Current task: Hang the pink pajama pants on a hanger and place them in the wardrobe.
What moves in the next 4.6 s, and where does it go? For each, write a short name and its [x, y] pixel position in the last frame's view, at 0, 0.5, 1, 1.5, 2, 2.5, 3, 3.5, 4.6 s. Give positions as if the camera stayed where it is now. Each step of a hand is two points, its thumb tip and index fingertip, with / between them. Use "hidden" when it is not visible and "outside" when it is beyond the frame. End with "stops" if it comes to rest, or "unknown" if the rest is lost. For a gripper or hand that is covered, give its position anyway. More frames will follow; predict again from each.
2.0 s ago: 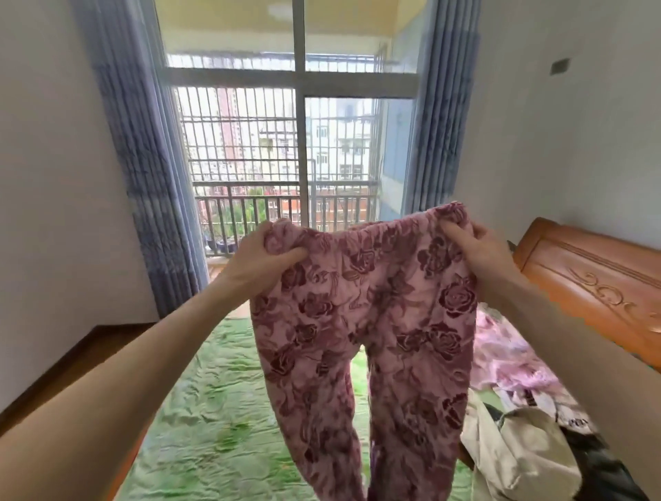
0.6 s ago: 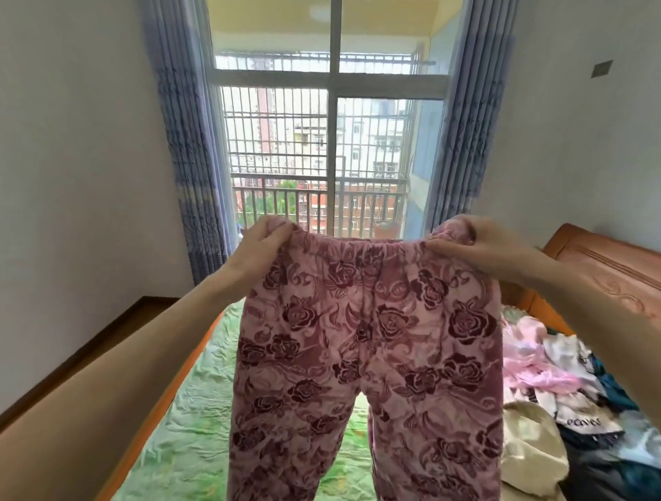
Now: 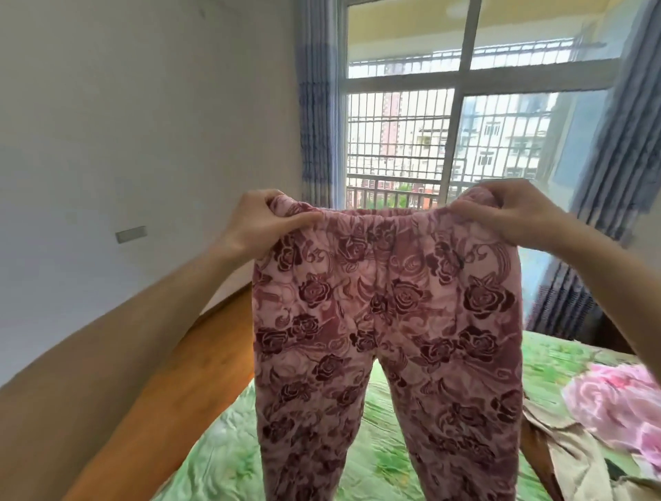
pink floral pajama pants: [382, 341] [241, 355] outside outside hidden hidden hidden hidden hidden
left hand: [322, 216]/[302, 217] [101, 191]/[50, 225] outside unknown
right hand: [453, 206]/[460, 214] [315, 184]/[311, 171] outside outside unknown

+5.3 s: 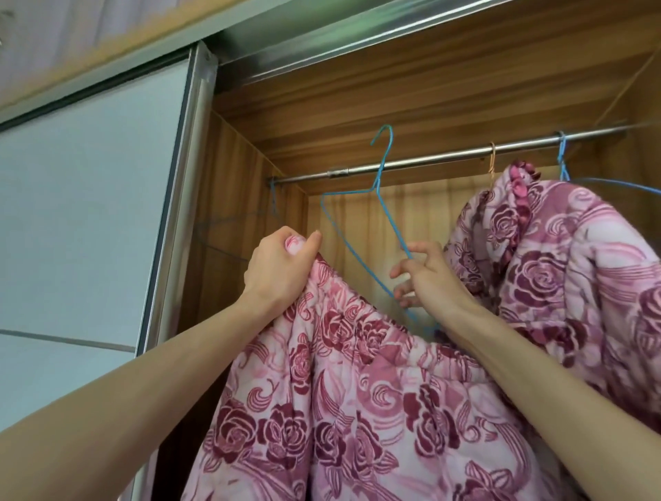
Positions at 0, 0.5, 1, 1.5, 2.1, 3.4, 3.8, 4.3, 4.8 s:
pink floral pajama pants: [351, 413] [350, 445] [348, 463] [349, 488] [347, 497] [360, 496] [404, 475] [470, 411] [445, 328]
blue wire hanger: [374, 222] [406, 241] [392, 249] [405, 293] [447, 349] [341, 297] [370, 274] [431, 216] [418, 186]
left hand: [321, 228]/[311, 252] [321, 243]/[311, 267] [313, 255]/[302, 280] [257, 267]/[259, 290] [230, 264]/[255, 283] [299, 325]/[274, 340] [298, 282]/[272, 327] [381, 227]/[357, 264] [388, 210]/[367, 227]
right hand: [401, 261]/[401, 250] [400, 235]/[403, 258] [425, 225]/[424, 266] [413, 283]/[419, 316] [434, 351]/[459, 387] [417, 335]/[457, 349] [447, 290]/[510, 312] [509, 225]/[584, 245] [468, 175]/[506, 160]

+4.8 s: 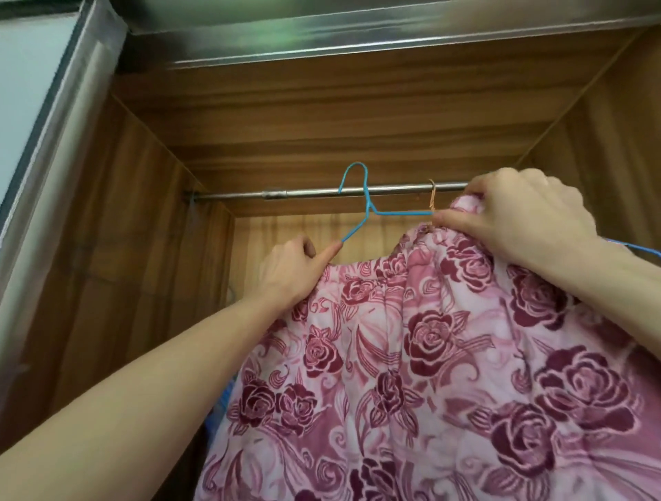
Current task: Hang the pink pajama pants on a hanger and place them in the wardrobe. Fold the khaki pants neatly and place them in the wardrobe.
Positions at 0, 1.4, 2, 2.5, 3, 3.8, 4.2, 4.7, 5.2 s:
pink floral pajama pants: [403, 377] [426, 330] [400, 354] [390, 391] [401, 456] [401, 456] [401, 456] hidden hidden
blue wire hanger: [371, 217] [377, 208] [361, 233] [358, 249] [358, 249] hidden hidden hidden hidden
left hand: [336, 240]/[310, 258] [392, 242]/[363, 234] [362, 271]/[340, 256] [358, 305]/[351, 290] outside outside unknown
right hand: [430, 209]/[461, 197] [414, 192]/[433, 187] [383, 241]/[410, 226] [387, 291]/[401, 260] outside/[363, 476] outside unknown

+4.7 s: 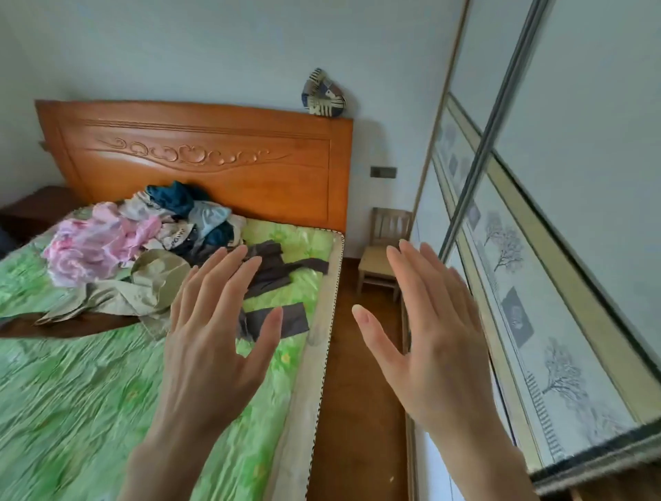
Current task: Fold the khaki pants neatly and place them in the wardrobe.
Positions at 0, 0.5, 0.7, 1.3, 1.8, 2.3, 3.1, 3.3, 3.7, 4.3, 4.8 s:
khaki pants: [139, 287] [139, 287] [139, 287] [139, 287] [139, 287] [139, 287] [139, 287] [165, 276] [158, 262] [156, 288] [127, 319]
left hand: [275, 307]/[255, 259] [163, 271]/[137, 240] [144, 269]/[117, 246] [158, 246]/[128, 242] [167, 255]/[148, 250] [180, 295]/[167, 296] [219, 316]/[206, 306] [221, 315]/[203, 304] [173, 286]/[175, 284] [109, 283]/[121, 283] [80, 309]/[87, 331]
right hand: [364, 306]/[396, 253] [230, 256]/[246, 216] [205, 251]/[215, 215] [212, 218]/[210, 199] [211, 241]/[203, 220] [222, 281]/[213, 265] [224, 297]/[226, 291] [209, 290]/[213, 288] [193, 259]/[190, 265] [147, 260]/[139, 266] [110, 266]/[120, 267]

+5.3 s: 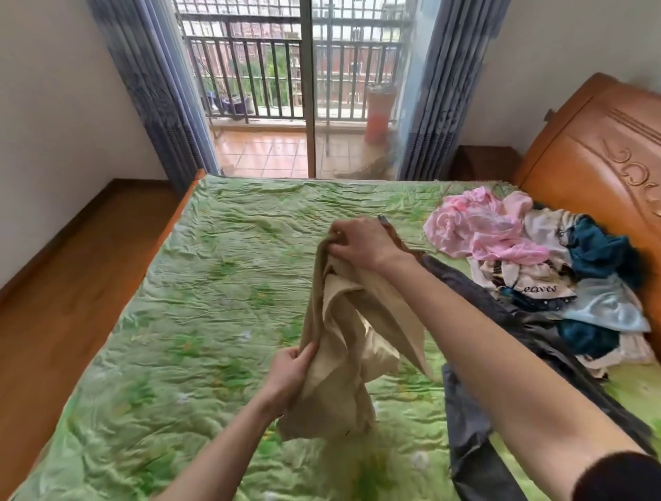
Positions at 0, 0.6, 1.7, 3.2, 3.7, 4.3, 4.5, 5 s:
khaki pants: [346, 341] [331, 362] [338, 357] [295, 318] [289, 307] [282, 308] [301, 288] [316, 321]
left hand: [318, 342]/[322, 363] [284, 382]/[289, 383] [308, 442]/[306, 445] [213, 280]/[208, 280] [202, 272]/[193, 271] [198, 263]/[187, 283] [197, 259]/[200, 255] [222, 252]/[217, 264]
right hand: [329, 246]/[332, 240] [356, 371]/[357, 355] [368, 425]/[364, 424] [401, 283]/[397, 276] [427, 277]/[393, 255] [385, 261]/[389, 261] [392, 244]/[394, 237] [390, 227]/[398, 253]

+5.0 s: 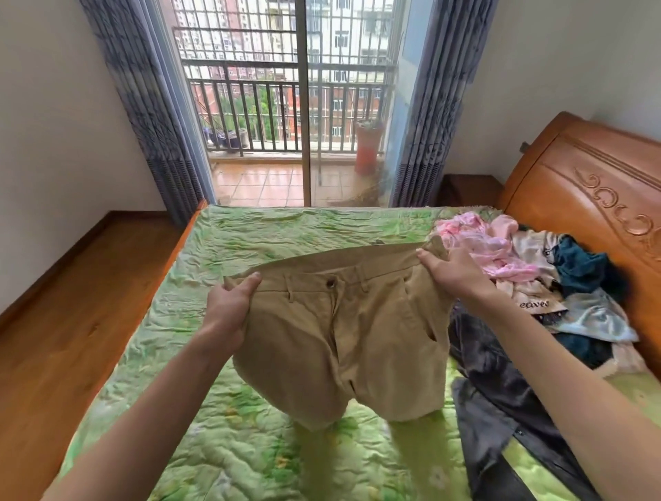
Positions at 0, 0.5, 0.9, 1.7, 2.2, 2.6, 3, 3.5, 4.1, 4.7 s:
khaki pants: [343, 336] [332, 347] [330, 349] [349, 306] [356, 215] [351, 224] [336, 253] [315, 130] [313, 274] [310, 374]
left hand: [261, 273]/[256, 284] [323, 273]/[327, 279] [332, 297]/[326, 275] [306, 225]/[296, 209] outside outside [279, 93]/[271, 92] outside/[269, 1] [280, 308]/[288, 305] outside/[294, 494]
right hand: [412, 246]/[419, 269] [335, 287]/[325, 290] [365, 290]/[336, 287] [361, 217]/[369, 224] outside [408, 8]/[398, 5] [350, 79]/[354, 81] outside [348, 313]/[337, 301] outside

